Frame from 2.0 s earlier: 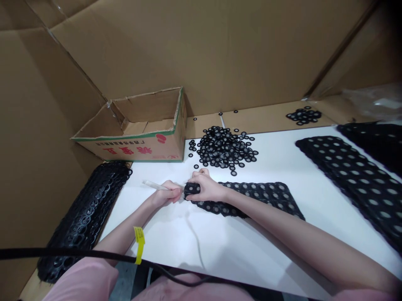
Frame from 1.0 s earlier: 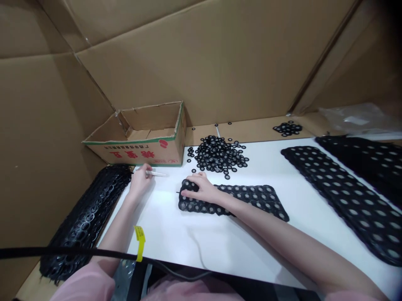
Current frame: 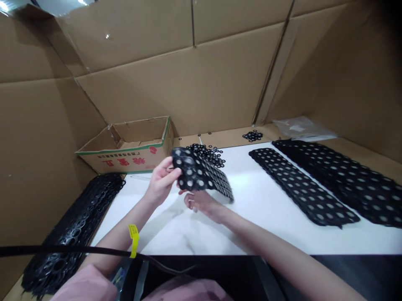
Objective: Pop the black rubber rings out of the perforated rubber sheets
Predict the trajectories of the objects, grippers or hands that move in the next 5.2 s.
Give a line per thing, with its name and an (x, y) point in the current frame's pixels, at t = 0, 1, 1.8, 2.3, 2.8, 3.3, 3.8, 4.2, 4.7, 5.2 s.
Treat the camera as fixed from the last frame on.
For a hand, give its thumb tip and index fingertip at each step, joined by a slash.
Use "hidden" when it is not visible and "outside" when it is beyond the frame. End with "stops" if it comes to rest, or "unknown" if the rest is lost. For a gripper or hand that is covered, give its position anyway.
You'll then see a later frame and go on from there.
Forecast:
black perforated rubber sheet: (206, 175) (196, 205) (196, 208) (196, 208) (197, 205) (201, 204) (202, 201) (202, 199) (201, 203) (201, 202)
left hand: (180, 168)/(180, 159) (210, 173)/(210, 165) (209, 173)/(205, 173) (209, 169)/(210, 172) (205, 160)/(206, 163) (199, 139)/(202, 142) (201, 144)/(202, 145) (209, 167)/(213, 158) (208, 166)/(207, 163) (207, 167)/(208, 163)
right hand: (198, 206)/(184, 193) (197, 177)/(196, 179) (200, 177)/(198, 180) (201, 178)/(198, 180) (201, 173)/(206, 181) (206, 169)/(210, 177) (209, 165)/(210, 174) stops

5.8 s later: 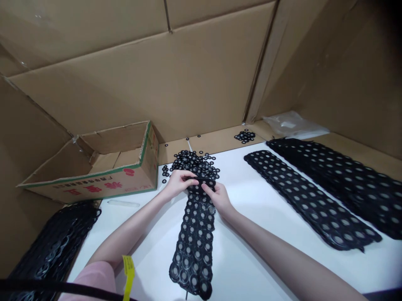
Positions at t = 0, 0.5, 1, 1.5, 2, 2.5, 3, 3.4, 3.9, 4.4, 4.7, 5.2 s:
left hand: (199, 181)/(199, 180) (197, 177)/(194, 178) (194, 182)/(196, 177) (194, 182)/(194, 183) (193, 177)/(194, 180) (194, 177)/(195, 181) (194, 175)/(197, 181) (195, 178)/(195, 182) (192, 180)/(196, 179) (196, 186)/(195, 180) stops
right hand: (201, 183)/(201, 188) (199, 185)/(199, 191) (200, 186)/(200, 190) (199, 188)/(198, 193) (197, 189)/(198, 194) (198, 191)/(197, 194) (193, 190)/(198, 197) (192, 193)/(195, 194) (194, 192)/(193, 190) stops

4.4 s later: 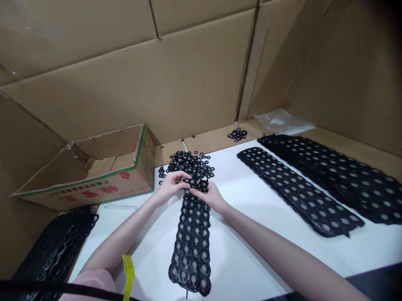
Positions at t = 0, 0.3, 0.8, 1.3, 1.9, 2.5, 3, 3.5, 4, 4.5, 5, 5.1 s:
left hand: (191, 186)/(191, 180) (191, 185)/(191, 181) (190, 183)/(192, 183) (192, 183)/(192, 179) (191, 184)/(191, 183) (192, 183)/(191, 179) (190, 182)/(190, 179) (189, 183)/(189, 177) (188, 182)/(189, 180) (186, 178)/(188, 180) (173, 161)/(173, 164) (174, 162)/(174, 167)

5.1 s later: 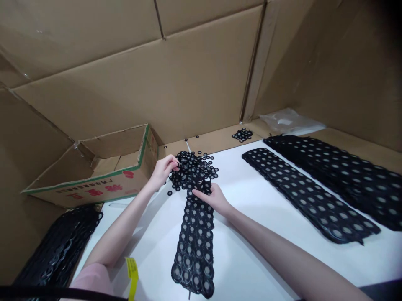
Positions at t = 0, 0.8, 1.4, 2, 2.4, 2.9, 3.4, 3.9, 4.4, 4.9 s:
left hand: (177, 162)/(177, 166) (195, 189)/(195, 189) (190, 187)/(197, 191) (181, 161)/(184, 163) (191, 178)/(196, 172) (193, 169)/(194, 175) (197, 177)/(197, 179) (176, 149)/(180, 155) (179, 158)/(181, 158) (198, 189)/(198, 176)
right hand: (193, 191)/(193, 191) (198, 184)/(197, 185) (197, 188)/(197, 185) (197, 186)/(196, 185) (198, 185)/(195, 182) (195, 188)/(194, 187) (196, 188)/(195, 185) (196, 188)/(197, 189) (197, 185)/(197, 184) (199, 184)/(198, 183)

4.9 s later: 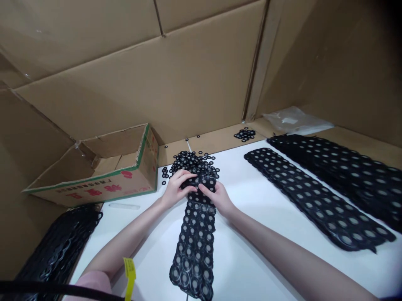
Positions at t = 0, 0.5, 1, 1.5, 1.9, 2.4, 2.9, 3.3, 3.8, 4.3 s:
left hand: (198, 190)/(198, 177) (196, 185)/(194, 186) (198, 186)/(193, 190) (199, 188)/(192, 191) (196, 185)/(197, 183) (176, 160)/(179, 162) (184, 160)/(188, 158) (208, 188)/(211, 182) (204, 180)/(206, 184) (196, 170)/(196, 171)
right hand: (198, 185)/(198, 184) (197, 186)/(200, 188) (196, 188)/(199, 190) (195, 189)/(197, 189) (197, 188)/(197, 188) (195, 188)/(197, 187) (196, 187)/(196, 183) (197, 189)/(199, 189) (197, 188)/(202, 195) (196, 188)/(203, 195)

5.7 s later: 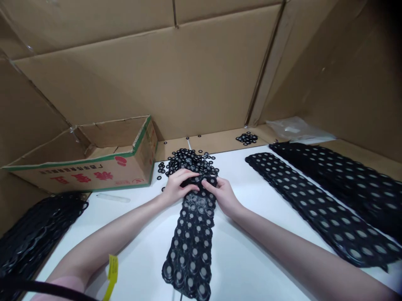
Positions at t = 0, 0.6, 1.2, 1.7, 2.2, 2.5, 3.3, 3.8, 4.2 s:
left hand: (200, 188)/(201, 175) (194, 182)/(192, 185) (196, 184)/(192, 186) (196, 178)/(195, 183) (173, 148)/(174, 151) (186, 153)/(189, 153) (206, 186)/(207, 182) (201, 178)/(204, 184) (181, 151)/(185, 154)
right hand: (202, 181)/(202, 183) (198, 186)/(202, 188) (198, 188)/(202, 188) (198, 188)/(205, 189) (197, 189)/(203, 188) (197, 187)/(200, 187) (198, 188)/(208, 195) (198, 191)/(203, 193) (198, 192)/(201, 192)

